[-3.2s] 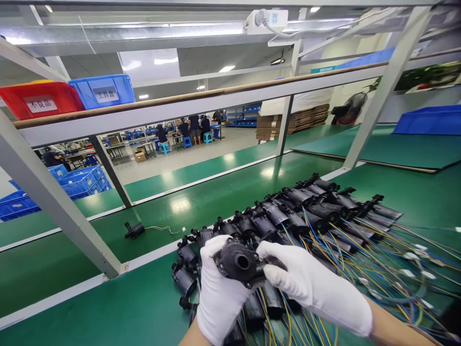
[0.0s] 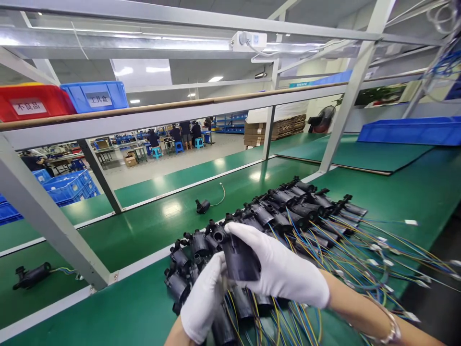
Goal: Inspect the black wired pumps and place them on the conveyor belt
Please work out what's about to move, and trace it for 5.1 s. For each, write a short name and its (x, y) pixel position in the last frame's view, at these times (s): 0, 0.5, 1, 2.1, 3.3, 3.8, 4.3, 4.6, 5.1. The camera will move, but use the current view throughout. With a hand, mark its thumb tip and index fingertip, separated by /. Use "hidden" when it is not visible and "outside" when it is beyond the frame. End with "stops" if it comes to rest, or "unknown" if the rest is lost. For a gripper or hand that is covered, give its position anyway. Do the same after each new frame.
black wired pump: (240, 258) hidden (225, 270) (234, 284) (232, 184) (218, 192) stops
black wired pump: hidden hidden hidden hidden hidden (219, 231) (224, 245) (223, 266) (215, 261)
left hand: (220, 254)/(231, 247) (220, 270)/(246, 262) (226, 273)/(208, 257) (226, 279)/(196, 244) unknown
right hand: (237, 271)/(226, 226) (238, 293)/(231, 246) (270, 282)/(252, 286) (273, 308)/(266, 302) (232, 186)/(233, 184) (209, 224)/(209, 220) (208, 228)/(213, 223) (222, 234)/(216, 236) (235, 266)/(242, 281)

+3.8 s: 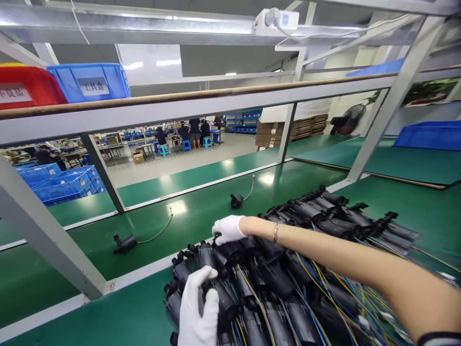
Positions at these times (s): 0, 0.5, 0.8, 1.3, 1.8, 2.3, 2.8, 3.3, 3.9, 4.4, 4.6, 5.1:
black wired pump: (229, 246) (240, 281) (243, 328) (228, 305) (195, 272) (215, 297) (230, 311) (225, 315) (242, 320) (252, 334) (252, 333) (252, 329)
left hand: (208, 288)/(208, 270) (216, 269)/(240, 268) (215, 298)/(266, 299) (203, 290)/(261, 311) (181, 266)/(205, 260) (186, 293)/(236, 300) (206, 305)/(239, 303) (198, 305)/(247, 308) outside/(243, 298) outside/(234, 307) outside/(232, 302) (267, 341)/(234, 305)
right hand: (217, 236)/(217, 231) (219, 253)/(225, 245) (243, 281)/(233, 276) (257, 318)/(264, 336) outside outside outside outside outside outside outside outside

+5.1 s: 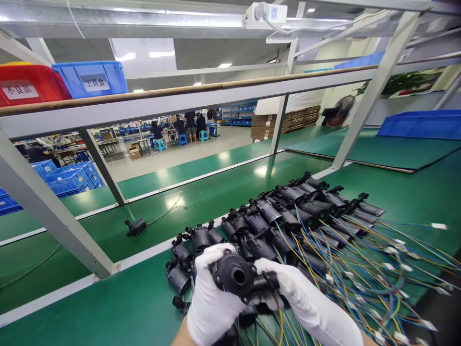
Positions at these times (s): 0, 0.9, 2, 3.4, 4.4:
black wired pump: (236, 275) (238, 274) (248, 299) (219, 191) (159, 224)
left hand: (248, 283)/(223, 258) (247, 282)/(223, 257) (227, 292)/(209, 233) (204, 285)/(216, 267) (197, 235)/(215, 238)
right hand: (274, 278)/(254, 295) (274, 269)/(256, 293) (281, 307)/(269, 307) (218, 194)/(219, 191) (196, 236)/(200, 231)

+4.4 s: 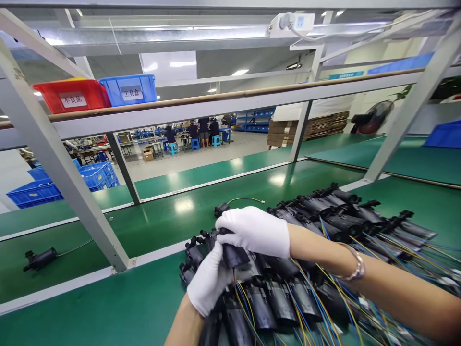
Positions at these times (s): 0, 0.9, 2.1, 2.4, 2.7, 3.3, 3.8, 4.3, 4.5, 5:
black wired pump: hidden (248, 272) (260, 269) (256, 266) stops
left hand: (218, 237)/(235, 243) (251, 281)/(242, 257) (259, 283)/(236, 257) (259, 281)/(235, 256) (259, 282)/(235, 256) (259, 281)/(235, 256) (263, 284)/(235, 254) stops
right hand: (216, 238)/(219, 234) (280, 266)/(267, 282) (286, 280)/(275, 296) (281, 273)/(277, 294) (281, 272)/(274, 292) (279, 270)/(276, 294) (280, 268)/(274, 291) (280, 270)/(277, 293) (279, 269)/(280, 295) (266, 269)/(275, 290)

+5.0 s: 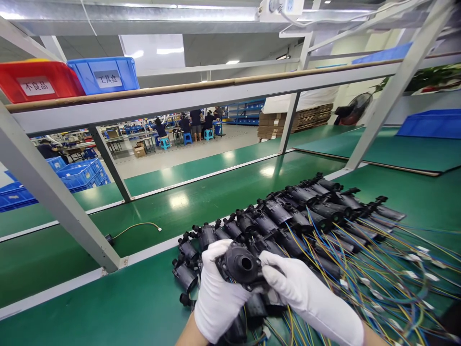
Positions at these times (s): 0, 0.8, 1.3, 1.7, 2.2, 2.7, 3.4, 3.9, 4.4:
black wired pump: (242, 265) (273, 212) (281, 141) (219, 165) (199, 211) stops
black wired pump: hidden hidden (207, 236) (207, 236) (207, 236) (211, 228) (219, 261) (228, 261) (234, 259)
left hand: (253, 277)/(227, 252) (250, 303)/(272, 320) (211, 233)/(208, 224) (155, 221)/(159, 216) (159, 218)/(163, 217) (195, 226)/(212, 231) (194, 249)/(240, 261) (232, 263)/(214, 239) (241, 268)/(221, 240)
right hand: (256, 263)/(265, 283) (276, 199)/(292, 220) (297, 136)/(292, 149) (220, 174)/(222, 170) (198, 219)/(200, 215) (198, 218)/(200, 213) (251, 242)/(244, 245) (274, 264)/(264, 276) (267, 257)/(255, 271)

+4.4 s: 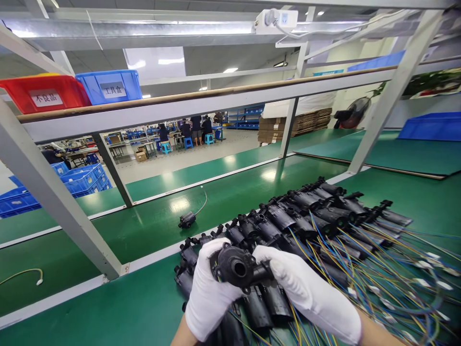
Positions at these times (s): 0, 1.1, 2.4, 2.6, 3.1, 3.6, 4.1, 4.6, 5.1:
black wired pump: (236, 266) (236, 266) (236, 264) (237, 264) (239, 263) (236, 263) (238, 267) hidden (240, 205)
left hand: (244, 275)/(223, 246) (245, 276)/(224, 245) (246, 281)/(226, 247) (245, 280)/(226, 247) (245, 280)/(227, 247) (248, 283)/(227, 248) (247, 281)/(226, 243) (207, 250)/(196, 227) (179, 230)/(177, 221)
right hand: (270, 264)/(258, 279) (268, 263)/(259, 279) (264, 259)/(257, 275) (265, 259)/(261, 280) (264, 259)/(260, 277) (263, 258)/(262, 276) (254, 263)/(257, 276) (302, 200)/(297, 227) unknown

